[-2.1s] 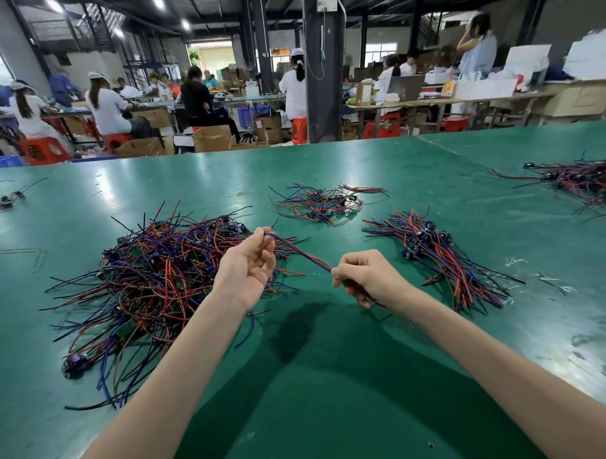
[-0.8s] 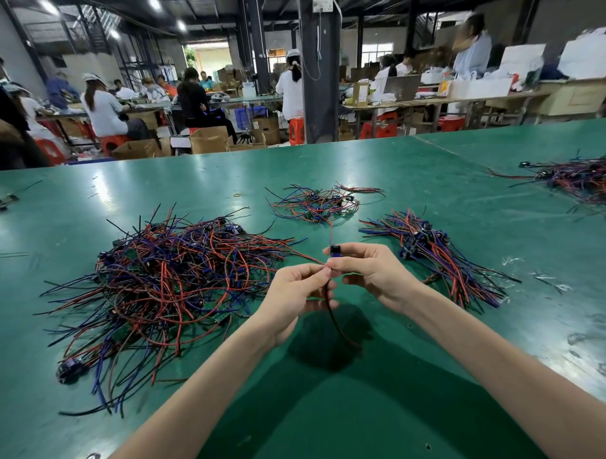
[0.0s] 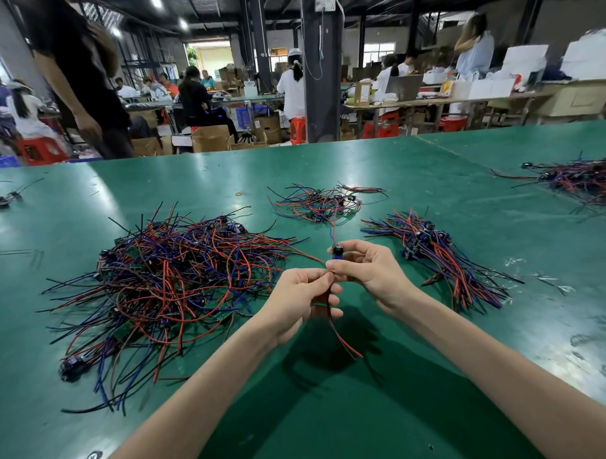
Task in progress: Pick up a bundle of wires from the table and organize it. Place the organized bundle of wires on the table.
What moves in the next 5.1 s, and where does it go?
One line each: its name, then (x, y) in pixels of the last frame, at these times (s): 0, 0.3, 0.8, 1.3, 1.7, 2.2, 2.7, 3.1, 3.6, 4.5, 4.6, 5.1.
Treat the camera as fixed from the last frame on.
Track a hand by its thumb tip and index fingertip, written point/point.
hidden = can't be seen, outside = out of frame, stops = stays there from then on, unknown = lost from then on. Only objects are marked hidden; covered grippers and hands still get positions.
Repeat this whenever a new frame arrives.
red, blue and black wire bundle with small black module: (337, 253) (338, 254) (337, 259) (335, 256) (344, 249) (344, 246) (362, 237) (372, 226) (373, 226) (382, 224) (382, 224) (405, 200)
left hand: (333, 275)/(346, 280) (339, 283)/(349, 290) (340, 286)/(343, 294) (337, 283)/(337, 293) (344, 285)/(352, 289) (341, 293)/(344, 298) (352, 298)/(359, 306) (352, 294)/(361, 300) (349, 301)/(357, 308) (358, 305)/(368, 314) (356, 306)/(366, 314) (365, 297)/(376, 313)
right hand: (327, 268)/(330, 254) (327, 269)/(331, 253) (328, 270)/(333, 255) (325, 270)/(331, 252) (332, 261)/(340, 245) (331, 260)/(340, 242) (349, 247)/(358, 234) (357, 235)/(366, 223) (359, 235)/(367, 222) (367, 232)/(379, 223) (368, 231)/(380, 223) (397, 210)/(402, 199)

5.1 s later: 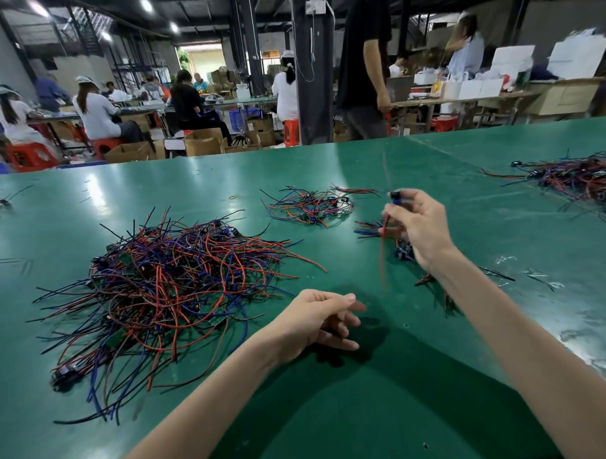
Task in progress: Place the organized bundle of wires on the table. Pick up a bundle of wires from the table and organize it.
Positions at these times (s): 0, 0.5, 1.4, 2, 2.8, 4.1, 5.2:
red, blue and black wire bundle with small black module: (394, 199) (421, 227) hidden hidden hidden hidden hidden
left hand: (355, 296)/(366, 311) (351, 299)/(362, 309) (303, 264)/(314, 262) (159, 252)/(158, 253) (139, 192)/(130, 201) (212, 207)/(207, 221) (258, 209)/(273, 212)
right hand: (386, 208)/(390, 197) (428, 231)/(428, 219) (360, 255)/(357, 238) (329, 275)/(325, 274) (329, 273)/(324, 275) (330, 272)/(324, 276) (287, 298)/(287, 282)

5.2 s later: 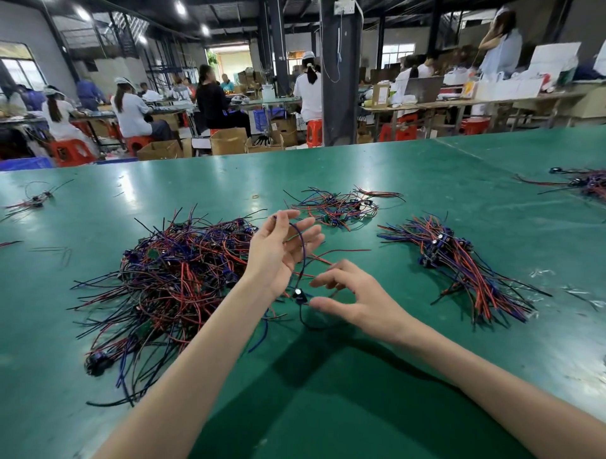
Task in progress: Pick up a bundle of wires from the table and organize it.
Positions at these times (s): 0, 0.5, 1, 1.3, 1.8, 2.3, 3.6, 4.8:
red, blue and black wire bundle with small black module: (300, 295) (317, 286) (337, 268) (337, 271) (341, 288) (341, 292) (340, 302) (340, 312)
left hand: (284, 212)/(299, 215) (303, 242)/(311, 240) (331, 258)/(329, 254) (330, 260)/(323, 256) (338, 261)/(336, 263) (331, 256)/(329, 265) (299, 243)/(299, 250) (282, 239)/(281, 237)
right hand: (310, 301)/(310, 286) (321, 295)/(311, 286) (341, 271)/(332, 267) (337, 275)/(333, 272) (336, 274)/(336, 281) (334, 280)/(340, 287) (326, 286)/(325, 304) (324, 301)/(325, 317)

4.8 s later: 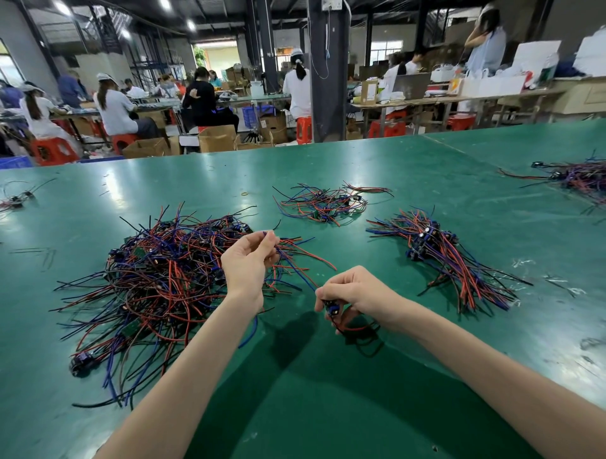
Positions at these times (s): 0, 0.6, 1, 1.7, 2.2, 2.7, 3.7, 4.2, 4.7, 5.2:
red, blue and black wire bundle with small black module: (331, 307) (331, 312) (338, 296) (354, 272) (348, 283) (321, 315) (343, 291) (336, 305) (341, 299) (338, 296)
left hand: (272, 235)/(272, 233) (275, 232)/(272, 239) (267, 231)/(264, 238) (290, 241)/(285, 249) (270, 233)/(268, 239) (280, 240)/(270, 251) (268, 232)/(271, 237) (271, 236)/(271, 243) (268, 232)/(267, 238) (290, 236)/(297, 236)
right hand: (315, 296)/(316, 312) (308, 302)/(321, 322) (318, 288)/(329, 303) (340, 260)/(346, 274) (333, 277)/(342, 289) (302, 311)/(314, 328) (326, 284)/(333, 301) (318, 298)/(326, 318) (322, 293)/(330, 314) (323, 283)/(320, 303)

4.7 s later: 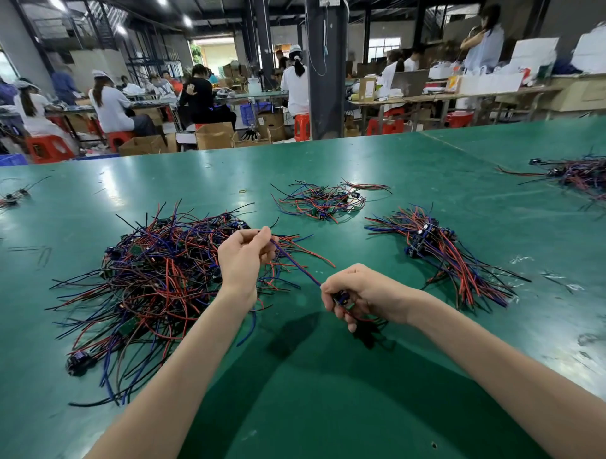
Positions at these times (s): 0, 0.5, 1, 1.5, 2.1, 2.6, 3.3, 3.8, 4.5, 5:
red, blue and black wire bundle with small black module: (340, 296) (337, 293) (336, 282) (323, 263) (321, 256) (320, 253) (317, 249) (315, 249) (306, 243) (307, 245)
left hand: (266, 229)/(266, 235) (289, 233)/(295, 233) (312, 249)/(316, 249) (309, 241)/(310, 240) (316, 253)/(316, 247) (322, 253)/(320, 248) (319, 249)/(316, 246) (325, 257)/(317, 247) (314, 250)/(304, 241) (315, 252)/(306, 243)
right hand: (321, 290)/(329, 310) (322, 280)/(319, 300) (322, 266)/(316, 281) (326, 277)/(318, 279) (325, 270)/(324, 282) (334, 268)/(324, 275) (334, 256)/(338, 259) (333, 264)/(327, 270) (331, 261)/(329, 270) (333, 262)/(335, 274)

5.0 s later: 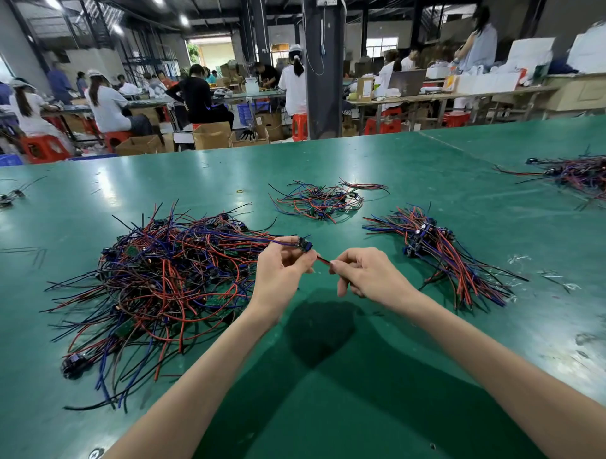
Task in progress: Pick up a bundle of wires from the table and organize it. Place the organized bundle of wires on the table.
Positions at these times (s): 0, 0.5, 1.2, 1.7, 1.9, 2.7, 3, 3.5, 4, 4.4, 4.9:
red, blue and black wire bundle with small black module: (304, 245) (310, 249) (306, 247) (276, 240) (280, 238) (269, 234) (261, 234) (270, 236) (275, 233) (326, 265) (356, 225)
left hand: (312, 253)/(302, 244) (317, 259)/(308, 248) (314, 257)/(306, 247) (284, 244)/(276, 240) (288, 243)/(281, 239) (279, 238)/(269, 234) (271, 237)/(263, 236) (280, 240)/(273, 237) (286, 240)/(286, 241) (332, 279)/(332, 273) (336, 272)/(334, 272)
right hand: (330, 262)/(332, 274) (335, 263)/(334, 274) (340, 267)/(336, 278) (339, 270)/(336, 282) (346, 269)/(341, 279) (352, 265)/(339, 273) (349, 267)/(332, 275) (359, 267)/(340, 270) (369, 275)/(341, 265) (334, 272)/(336, 291) (359, 239)/(359, 245)

